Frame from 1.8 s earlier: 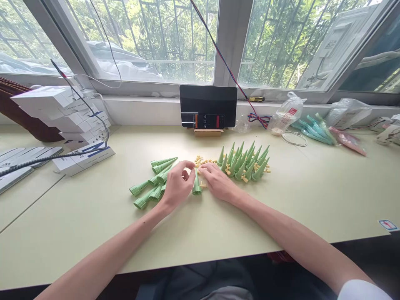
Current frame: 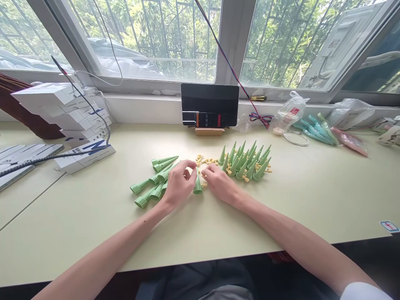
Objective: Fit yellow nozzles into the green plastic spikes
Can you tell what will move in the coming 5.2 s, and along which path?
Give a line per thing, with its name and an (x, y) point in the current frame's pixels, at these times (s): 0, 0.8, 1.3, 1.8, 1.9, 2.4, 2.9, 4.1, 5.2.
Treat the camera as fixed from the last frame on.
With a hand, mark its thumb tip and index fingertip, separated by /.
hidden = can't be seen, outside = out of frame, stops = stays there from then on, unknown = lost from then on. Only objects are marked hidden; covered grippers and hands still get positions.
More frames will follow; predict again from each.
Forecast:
left hand: (198, 170)/(198, 169) (198, 170)/(198, 169) (198, 171)/(198, 170) (199, 171)/(199, 170) (199, 171)/(199, 171) (199, 172)/(200, 172) (199, 175)/(201, 176) (204, 174)/(205, 178) (207, 181)/(205, 187)
right hand: (207, 176)/(203, 181) (210, 177)/(206, 178) (211, 176)/(206, 179) (211, 170)/(202, 168) (211, 170)/(202, 167) (209, 169)/(205, 171) (207, 169)/(214, 179) (210, 169)/(207, 173) (211, 167)/(210, 171)

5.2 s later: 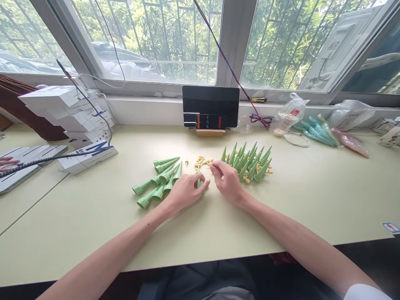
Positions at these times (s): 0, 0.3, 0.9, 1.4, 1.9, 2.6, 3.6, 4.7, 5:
green plastic spike: (199, 181) (200, 180) (196, 167) (196, 166) (197, 167) (198, 165) stops
left hand: (208, 182)/(206, 188) (209, 181)/(206, 183) (206, 176)/(203, 163) (206, 175)/(198, 154) (206, 176)/(192, 148) (206, 173)/(206, 167) (207, 170)/(208, 170) (206, 170)/(205, 173) (206, 171)/(205, 173)

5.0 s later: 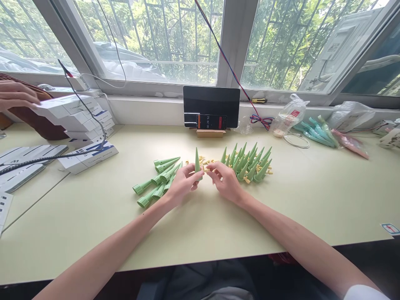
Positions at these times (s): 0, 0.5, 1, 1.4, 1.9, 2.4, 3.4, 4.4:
right hand: (208, 172)/(206, 172) (209, 171)/(208, 174) (209, 169)/(213, 179) (209, 170)/(210, 177) (209, 170)/(212, 178) (208, 172)/(207, 174) stops

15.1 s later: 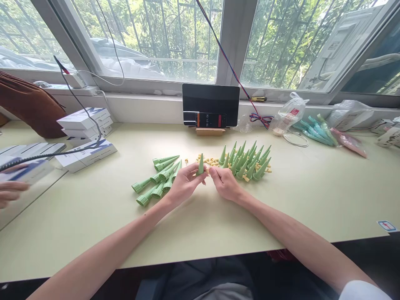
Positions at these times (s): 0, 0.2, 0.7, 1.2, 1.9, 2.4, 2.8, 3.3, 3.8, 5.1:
green plastic spike: (201, 166) (201, 167) (201, 167) (201, 166) (200, 165) (206, 175) (210, 173) (219, 165) (220, 166) hidden
left hand: (211, 175)/(210, 172) (211, 175)/(210, 172) (210, 174)/(210, 172) (209, 174)/(210, 172) (210, 176)/(208, 170) (210, 182)/(207, 181) (209, 182)/(210, 176) (207, 179)/(208, 177) stops
right hand: (209, 169)/(212, 182) (210, 168)/(213, 182) (209, 168)/(216, 183) (209, 168)/(216, 182) (212, 164)/(219, 176) (205, 171)/(208, 174) (210, 169)/(214, 175) (216, 165)/(222, 174) (217, 165)/(222, 174) (212, 170)/(210, 170)

